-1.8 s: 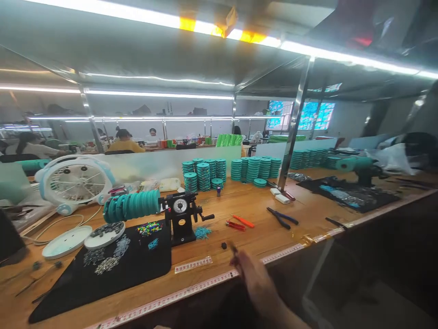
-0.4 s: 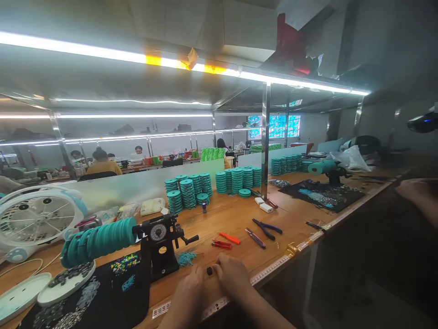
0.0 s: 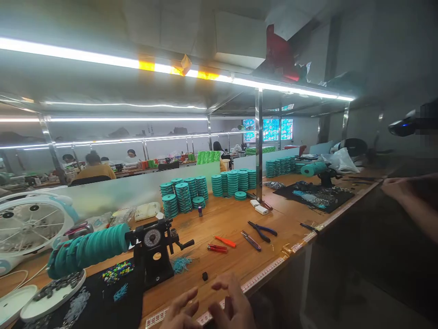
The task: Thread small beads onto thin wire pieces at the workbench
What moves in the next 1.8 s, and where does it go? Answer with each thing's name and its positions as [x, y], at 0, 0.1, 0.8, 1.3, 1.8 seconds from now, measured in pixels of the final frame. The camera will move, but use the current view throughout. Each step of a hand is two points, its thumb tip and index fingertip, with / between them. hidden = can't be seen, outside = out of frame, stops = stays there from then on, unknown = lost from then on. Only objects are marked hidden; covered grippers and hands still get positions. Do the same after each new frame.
right hand: [207, 293]/[208, 288] [196, 320]/[198, 319] [207, 277]/[211, 287] stops

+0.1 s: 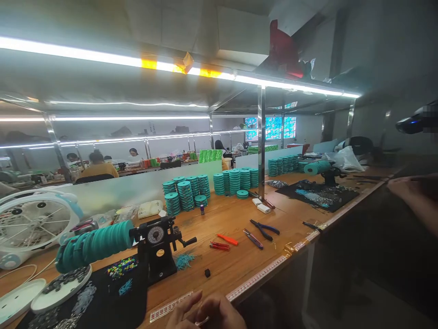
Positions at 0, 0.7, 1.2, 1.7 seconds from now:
right hand: [200, 318]/[201, 317] [210, 276]/[214, 286] stops

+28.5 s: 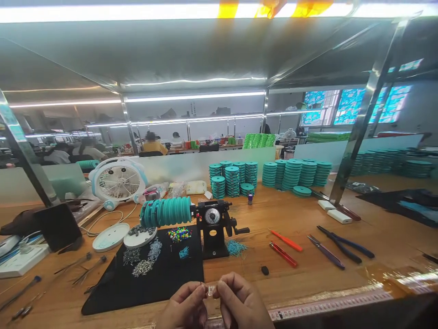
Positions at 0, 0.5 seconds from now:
right hand: [219, 278]/[215, 294] [212, 291]/[205, 303]

